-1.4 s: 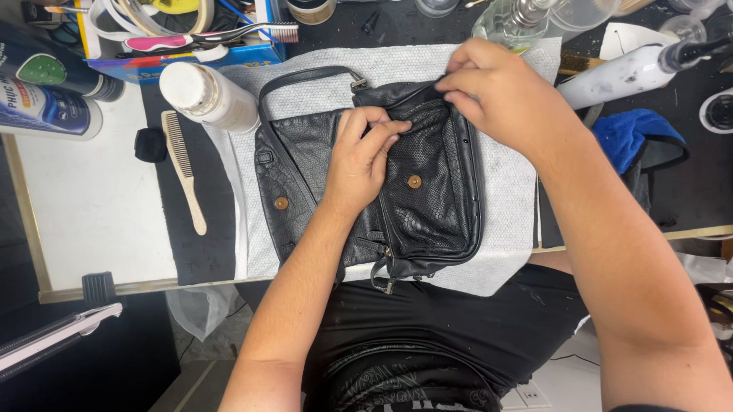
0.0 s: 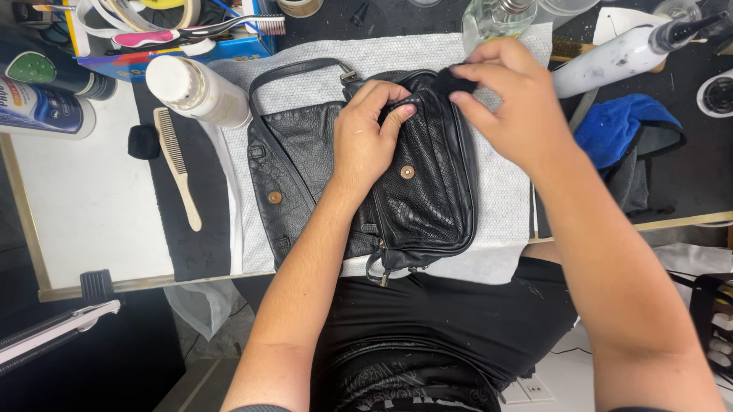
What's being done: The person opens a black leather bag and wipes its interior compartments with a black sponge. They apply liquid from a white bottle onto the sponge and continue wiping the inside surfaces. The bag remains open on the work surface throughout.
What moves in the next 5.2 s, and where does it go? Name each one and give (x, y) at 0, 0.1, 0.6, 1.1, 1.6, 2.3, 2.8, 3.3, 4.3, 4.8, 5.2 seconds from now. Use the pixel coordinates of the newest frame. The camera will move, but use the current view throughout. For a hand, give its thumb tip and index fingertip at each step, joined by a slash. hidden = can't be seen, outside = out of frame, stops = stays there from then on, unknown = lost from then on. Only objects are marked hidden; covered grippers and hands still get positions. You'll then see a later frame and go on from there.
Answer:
black sponge: (455, 81) (450, 89) (452, 97) (447, 102) (443, 107) (464, 142) (457, 126) (451, 110) (459, 167) (473, 207) (474, 201)
left hand: (413, 109)/(404, 97) (410, 109)/(400, 97) (403, 125)/(419, 114) (396, 123)/(410, 115) (402, 109)/(405, 94) (398, 102)/(403, 91) (399, 104)/(404, 93) (400, 103)/(402, 88) (405, 106)/(408, 92) (452, 243)/(448, 207) (445, 239)/(443, 221)
right hand: (455, 99)/(460, 75) (443, 111)/(444, 87) (455, 118)/(454, 91) (469, 166)/(451, 154) (456, 123)/(439, 99) (466, 159)/(463, 145) (472, 216)/(467, 203) (447, 114)/(451, 103) (467, 175)/(459, 163) (491, 218)/(481, 204) (487, 213)/(481, 198)

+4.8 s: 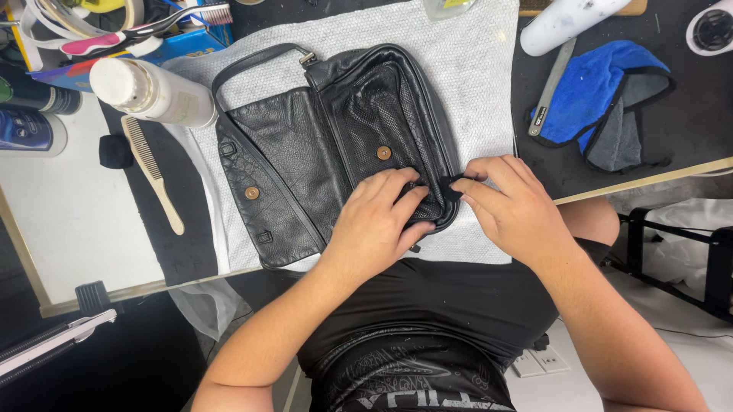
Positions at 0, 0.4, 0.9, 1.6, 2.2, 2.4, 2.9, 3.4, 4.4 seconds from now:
black sponge: (450, 188) (450, 182) (444, 196) (441, 219) (412, 237) (454, 199) (432, 220) (431, 222) (426, 218)
left hand: (431, 227)/(424, 190) (425, 224)/(420, 205) (427, 211)/(416, 205) (435, 200)/(419, 195) (433, 200)/(417, 197) (430, 200)/(418, 196) (424, 208)/(411, 200) (425, 204)/(416, 199) (406, 208)/(412, 196)
right hand: (471, 198)/(458, 184) (464, 193)/(456, 178) (461, 202)/(454, 190) (460, 233)/(451, 220) (420, 248)/(413, 236) (474, 208)/(468, 197) (445, 245)/(434, 235) (432, 241)/(422, 230) (426, 232)/(426, 220)

